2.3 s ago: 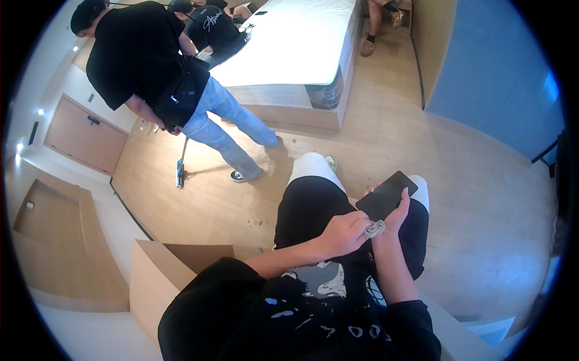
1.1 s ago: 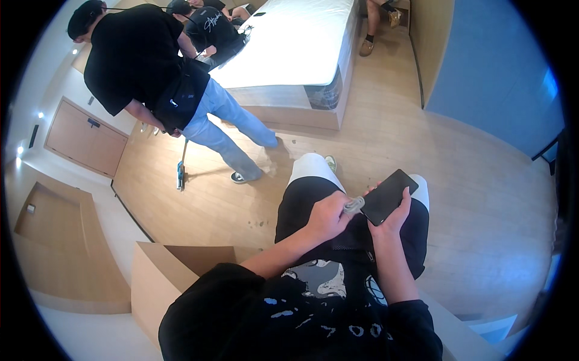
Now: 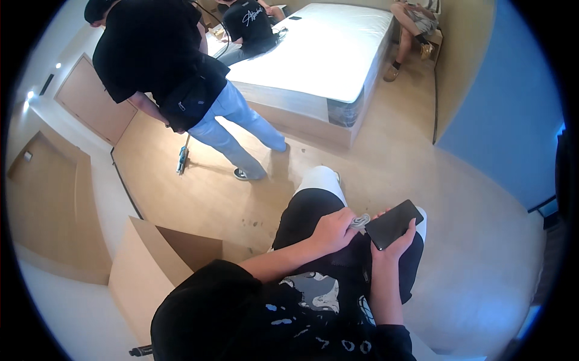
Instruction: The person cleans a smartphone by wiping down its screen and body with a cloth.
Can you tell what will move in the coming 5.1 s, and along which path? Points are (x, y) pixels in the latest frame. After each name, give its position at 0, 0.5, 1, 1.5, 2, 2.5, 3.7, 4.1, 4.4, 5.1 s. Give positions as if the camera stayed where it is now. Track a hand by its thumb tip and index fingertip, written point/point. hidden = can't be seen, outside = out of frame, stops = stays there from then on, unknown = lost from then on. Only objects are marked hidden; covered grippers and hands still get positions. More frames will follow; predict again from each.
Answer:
black smartphone: (394, 224) (394, 219) (392, 224) (388, 225) (385, 229) (385, 233) (322, 299) (312, 294) (311, 287) (283, 289)
small gray cloth: (360, 222) (362, 220) (362, 224) (373, 248) (364, 246) (352, 236) (269, 293) (266, 291) (272, 291) (256, 275)
left hand: (361, 230)/(356, 224) (360, 226)/(356, 220) (360, 230)/(354, 222) (368, 252)/(364, 246) (361, 251)/(358, 243) (354, 242)/(347, 235) (272, 299)/(266, 291) (267, 295)/(266, 288) (272, 296)/(273, 287) (259, 281)/(253, 271)
right hand: (413, 218)/(396, 209) (412, 212)/(395, 203) (410, 218)/(395, 206) (408, 220)/(391, 210) (405, 223)/(390, 213) (402, 227)/(387, 217) (356, 299)/(327, 284) (347, 293)/(314, 277) (347, 289)/(311, 270) (310, 279)/(279, 270)

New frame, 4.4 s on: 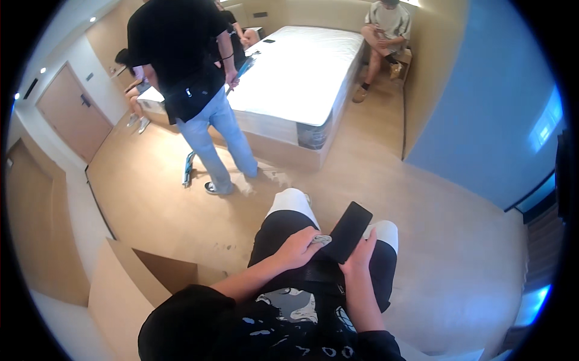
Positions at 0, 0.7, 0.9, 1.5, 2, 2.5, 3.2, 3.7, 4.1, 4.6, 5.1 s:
black smartphone: (347, 232) (324, 244) (322, 245) (325, 245) (336, 235) (326, 245) (339, 232) (326, 228) (311, 246) (310, 260) (309, 256)
small gray cloth: (321, 240) (310, 224) (310, 215) (314, 221) (318, 250) (316, 215) (310, 253) (293, 233) (286, 221) (307, 215) (295, 222)
left hand: (322, 243)/(321, 237) (315, 227)/(306, 223) (313, 216)/(304, 213) (316, 222)/(305, 223) (321, 253)/(312, 250) (316, 216)/(308, 216) (315, 251)/(310, 248) (296, 227)/(292, 225) (289, 221)/(286, 214) (311, 227)/(307, 214) (300, 226)/(296, 222)
right hand: (373, 227)/(346, 218) (345, 227)/(319, 229) (344, 229)/(317, 233) (347, 230)/(323, 230) (359, 225)/(336, 221) (346, 229)/(324, 229) (365, 229)/(346, 220) (366, 247)/(333, 217) (369, 241)/(317, 228) (329, 234)/(307, 233) (331, 230)/(311, 227)

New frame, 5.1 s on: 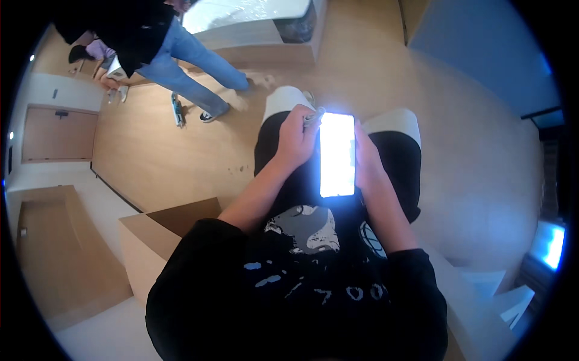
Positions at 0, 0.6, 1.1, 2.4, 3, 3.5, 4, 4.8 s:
black smartphone: (337, 155) (360, 145) (360, 151) (368, 150) (356, 175) (364, 171) (376, 180) (375, 177)
small gray cloth: (313, 118) (303, 125) (315, 130) (309, 141) (314, 141) (305, 145) (316, 163) (340, 149)
left hand: (320, 122)/(314, 117) (302, 120)/(301, 117) (314, 127)/(313, 124) (314, 141)/(313, 135) (323, 145)/(324, 138) (311, 149)/(309, 142) (319, 165)/(318, 157) (342, 150)/(340, 142)
right hand: (357, 121)/(333, 121) (395, 124)/(358, 110) (400, 133)/(369, 117) (406, 131)/(373, 121) (384, 149)/(361, 146) (397, 151)/(383, 138) (415, 163)/(380, 147) (402, 152)/(370, 155)

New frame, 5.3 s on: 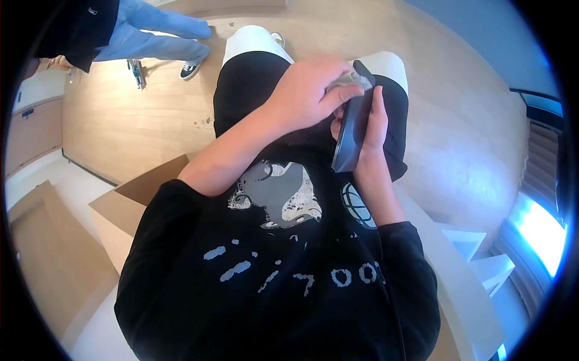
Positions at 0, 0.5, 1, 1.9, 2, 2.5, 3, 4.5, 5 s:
black smartphone: (354, 117) (360, 111) (360, 98) (359, 94) (359, 95) (361, 97) (359, 91) (332, 105) (344, 94)
small gray cloth: (351, 83) (338, 177) (306, 124) (346, 134) (337, 122) (351, 144) (362, 138) (346, 83) (348, 132)
left hand: (358, 92)/(349, 76) (333, 181)/(335, 165) (314, 136)/(308, 119) (339, 141)/(345, 132) (329, 129)/(335, 118) (348, 145)/(349, 138) (355, 133)/(353, 129) (344, 92)/(332, 82) (348, 136)/(336, 124)
right hand: (383, 86)/(345, 90) (387, 83)/(353, 88) (400, 89)/(366, 66) (397, 90)/(360, 69) (397, 88)/(361, 66) (396, 88)/(363, 69) (389, 77)/(356, 63) (363, 74)/(330, 71) (370, 69)/(336, 66)

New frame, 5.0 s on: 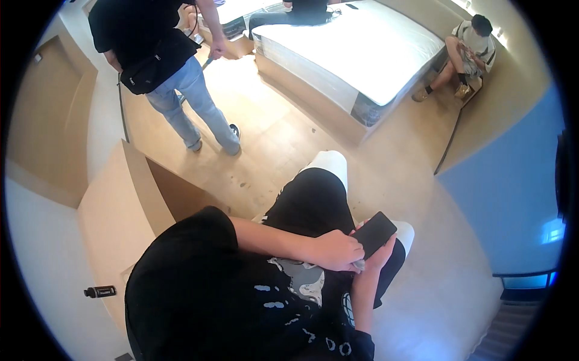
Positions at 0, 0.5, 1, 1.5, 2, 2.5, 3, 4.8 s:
black smartphone: (369, 239) (359, 242) (364, 241) (363, 245) (358, 243) (363, 239) (364, 238) (357, 245)
small gray cloth: (358, 264) (384, 223) (359, 259) (364, 259) (369, 223) (360, 270) (371, 250) (367, 244)
left hand: (357, 267)/(354, 255) (381, 230)/(377, 221) (353, 264)/(356, 253) (358, 262)/(359, 251) (368, 229)/(363, 218) (355, 273)/(354, 265) (366, 252)/(363, 241) (365, 247)/(361, 237)
right hand: (395, 231)/(376, 218) (387, 231)/(373, 216) (390, 234)/(370, 218) (388, 238)/(370, 225) (386, 234)/(369, 221) (389, 232)/(368, 218) (388, 232)/(370, 218) (383, 233)/(363, 221)

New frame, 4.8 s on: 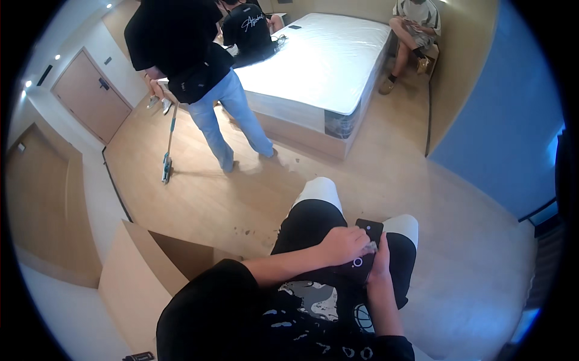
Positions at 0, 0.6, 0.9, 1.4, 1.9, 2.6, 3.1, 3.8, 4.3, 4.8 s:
black smartphone: (363, 251) (358, 259) (355, 265) (356, 267) (362, 253) (373, 249) (386, 234) (381, 239) (380, 239) (384, 236)
small gray cloth: (370, 247) (372, 253) (372, 231) (375, 241) (380, 227) (384, 213) (377, 200) (388, 214) (377, 216) (386, 259)
left hand: (369, 251)/(362, 243) (371, 257)/(363, 249) (375, 239)/(364, 232) (376, 247)/(365, 239) (381, 231)/(374, 224) (389, 213)/(378, 212) (382, 200)/(371, 199) (392, 217)/(383, 214) (377, 219)/(370, 216) (382, 260)/(379, 254)
right hand: (384, 232)/(361, 228) (386, 239)/(364, 235) (385, 246)/(349, 244) (390, 247)/(352, 244) (386, 236)/(360, 231) (395, 231)/(370, 230) (408, 219)/(376, 221) (403, 223)/(379, 221) (401, 223)/(373, 223) (402, 219)/(378, 217)

